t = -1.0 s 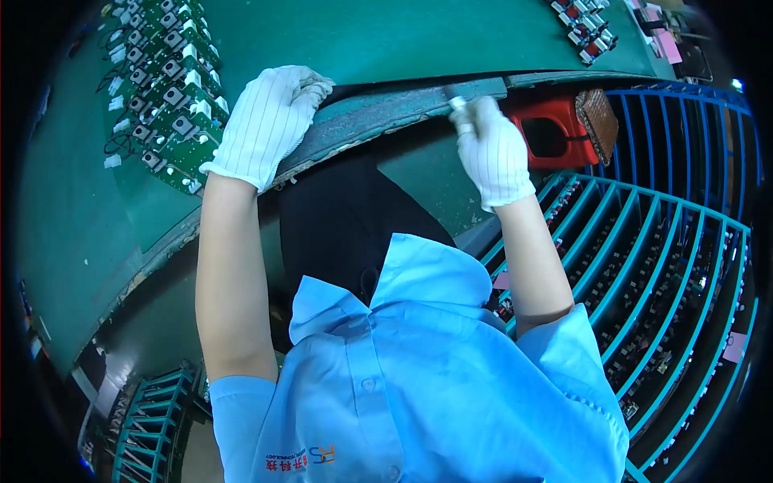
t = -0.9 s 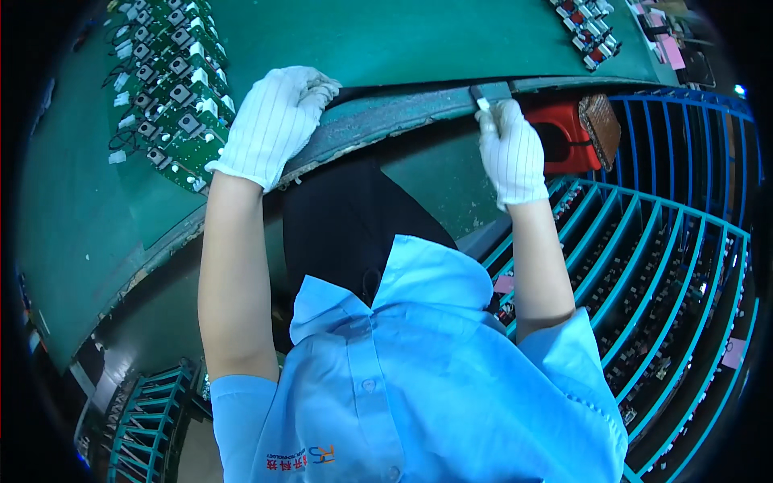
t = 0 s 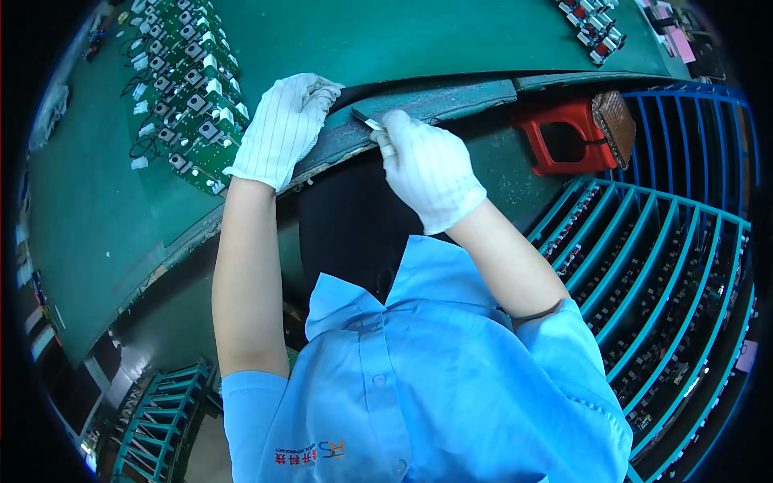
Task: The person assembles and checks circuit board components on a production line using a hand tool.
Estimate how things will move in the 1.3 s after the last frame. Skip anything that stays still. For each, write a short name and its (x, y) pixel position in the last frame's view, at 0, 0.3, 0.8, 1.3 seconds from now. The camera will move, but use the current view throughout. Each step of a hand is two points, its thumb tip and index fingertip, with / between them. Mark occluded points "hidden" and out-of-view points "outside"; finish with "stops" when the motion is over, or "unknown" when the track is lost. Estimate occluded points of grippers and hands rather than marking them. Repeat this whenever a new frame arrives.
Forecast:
small brush with pale handle: (376, 127) (387, 115) (444, 97) (530, 125)
green rubber bench mat: (374, 42) (364, 43) (362, 38) (364, 29)
right hand: (385, 134)/(395, 133) (395, 122)/(402, 123) (446, 85)/(456, 99) (533, 112)/(538, 131)

